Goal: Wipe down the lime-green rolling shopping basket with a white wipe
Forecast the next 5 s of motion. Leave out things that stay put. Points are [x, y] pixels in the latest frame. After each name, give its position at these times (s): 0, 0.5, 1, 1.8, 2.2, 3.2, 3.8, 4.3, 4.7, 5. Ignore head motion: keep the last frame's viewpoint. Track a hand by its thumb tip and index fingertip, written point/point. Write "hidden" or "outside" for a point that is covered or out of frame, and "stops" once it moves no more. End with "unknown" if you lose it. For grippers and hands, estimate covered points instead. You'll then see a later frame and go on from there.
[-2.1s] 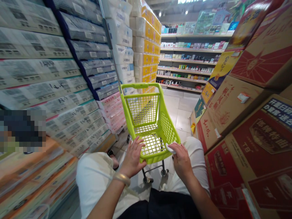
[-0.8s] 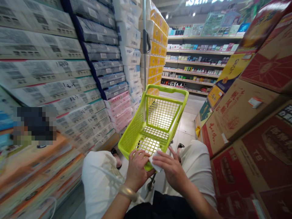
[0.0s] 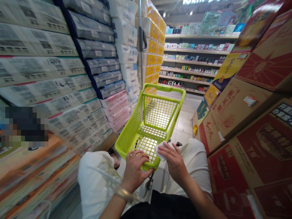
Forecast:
lime-green shopping cart: [151, 126] [151, 126] [151, 126] [151, 127] [153, 127] [151, 127] [150, 125] [148, 124] [148, 120] [149, 122]
white wipe: [162, 151] [161, 153] [162, 151] [163, 151] [158, 156] [155, 153] [159, 144] [157, 142] [158, 136] [161, 135]
left hand: [152, 168]/[150, 164] [153, 169]/[150, 164] [153, 169]/[151, 164] [147, 166]/[149, 168] [140, 161]/[143, 168] [156, 161]/[153, 158] [148, 163]/[148, 159] [147, 160]/[147, 155] [146, 157]/[146, 153] [144, 158]/[145, 154]
right hand: [166, 156]/[157, 153] [166, 159]/[157, 154] [167, 157]/[158, 152] [169, 155]/[159, 152] [165, 158]/[154, 156] [163, 154]/[152, 153] [164, 150]/[154, 146] [162, 148]/[152, 144] [161, 143]/[152, 138] [165, 141]/[156, 135]

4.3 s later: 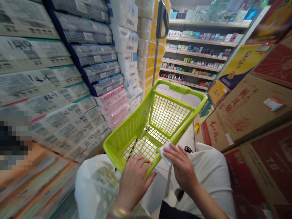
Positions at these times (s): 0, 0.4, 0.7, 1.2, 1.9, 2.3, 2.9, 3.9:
lime-green shopping cart: [153, 128] [153, 123] [154, 125] [160, 133] [162, 141] stops
white wipe: [166, 153] [167, 144] [170, 143] [163, 159] [175, 155] [178, 160] [176, 161] [181, 156]
left hand: [154, 172]/[154, 166] [152, 168]/[153, 163] [151, 170]/[151, 164] [150, 179]/[148, 173] [162, 180]/[159, 165] [165, 180]/[165, 169] [161, 178]/[162, 167] [162, 180]/[162, 170]
right hand: [173, 160]/[161, 155] [171, 153]/[161, 147] [175, 151]/[165, 144] [172, 162]/[159, 158] [181, 165]/[169, 156] [186, 169]/[173, 161] [181, 167]/[170, 162] [186, 166]/[175, 156]

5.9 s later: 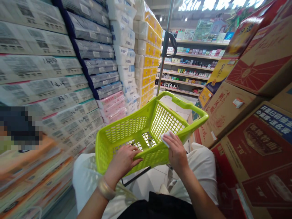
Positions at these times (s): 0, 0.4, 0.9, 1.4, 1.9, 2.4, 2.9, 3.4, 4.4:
lime-green shopping cart: [149, 134] [150, 134] [152, 135] [151, 134] [151, 134] [152, 134] [153, 134] stops
white wipe: [167, 138] [164, 139] [174, 136] [178, 137] [170, 142] [173, 141] [180, 137] [192, 133] [196, 134]
left hand: [141, 160]/[142, 153] [140, 159]/[141, 155] [138, 155]/[138, 144] [163, 153]/[160, 140] [162, 154]/[162, 144] [160, 154]/[162, 144] [160, 153]/[162, 144] [160, 153]/[162, 144] [160, 150]/[161, 144]
right hand: [170, 145]/[160, 138] [168, 146]/[158, 140] [176, 143]/[167, 135] [181, 145]/[172, 136] [177, 148]/[166, 141] [179, 148]/[169, 141] [187, 144]/[176, 136] [196, 142]/[186, 133] [200, 143]/[190, 134]

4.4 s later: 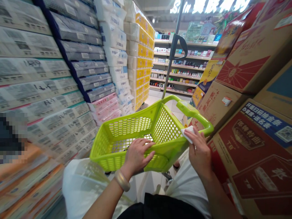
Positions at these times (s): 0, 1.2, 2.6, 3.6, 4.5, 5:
lime-green shopping cart: [149, 135] [152, 131] [150, 124] [149, 120] [148, 120] [146, 122]
white wipe: [188, 133] [208, 127] [171, 143] [175, 136] [179, 125] [167, 121]
left hand: [154, 152]/[155, 145] [151, 140]/[153, 140] [168, 155]/[167, 136] [171, 134]/[171, 130] [171, 134]/[163, 136] [161, 140]/[154, 141]
right hand: [192, 142]/[183, 133] [211, 132]/[205, 125] [178, 154]/[169, 148] [180, 146]/[174, 137] [183, 133]/[174, 126] [171, 123]/[162, 122]

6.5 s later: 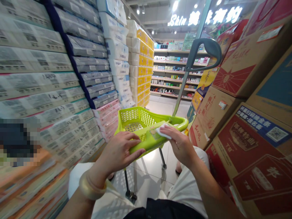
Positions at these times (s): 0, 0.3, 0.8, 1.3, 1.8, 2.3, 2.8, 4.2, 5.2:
white wipe: [163, 131] [159, 138] [165, 137] [180, 132] [176, 135] [168, 139] [167, 126] [175, 137] [181, 133]
left hand: [144, 150]/[142, 148] [145, 155]/[142, 150] [151, 157]/[146, 129] [164, 149]/[157, 132] [162, 148]/[158, 132] [160, 148]/[157, 132] [159, 149]/[157, 131] [157, 149]/[156, 133] [154, 149]/[153, 132]
right hand: [169, 137]/[158, 132] [167, 144]/[155, 139] [171, 144]/[161, 138] [181, 139]/[174, 131] [178, 143]/[171, 133] [175, 146]/[165, 137] [170, 127]/[163, 123] [178, 144]/[172, 136] [183, 140]/[177, 133]

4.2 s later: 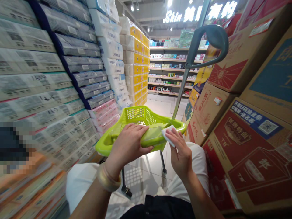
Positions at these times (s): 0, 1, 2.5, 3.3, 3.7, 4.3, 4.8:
lime-green shopping cart: [142, 125] [142, 126] [140, 129] [137, 126] stops
white wipe: [169, 134] [176, 130] [171, 135] [174, 134] [174, 134] [167, 142] [166, 140]
left hand: [152, 147]/[151, 132] [149, 147]/[148, 130] [141, 141]/[141, 130] [160, 147]/[160, 131] [167, 148]/[159, 141] [164, 151]/[156, 145] [155, 141]/[149, 145]
right hand: [173, 142]/[166, 134] [178, 137]/[171, 130] [176, 140]/[168, 134] [176, 138]/[170, 132] [176, 138]/[171, 132] [171, 147]/[164, 141] [171, 145]/[165, 140]

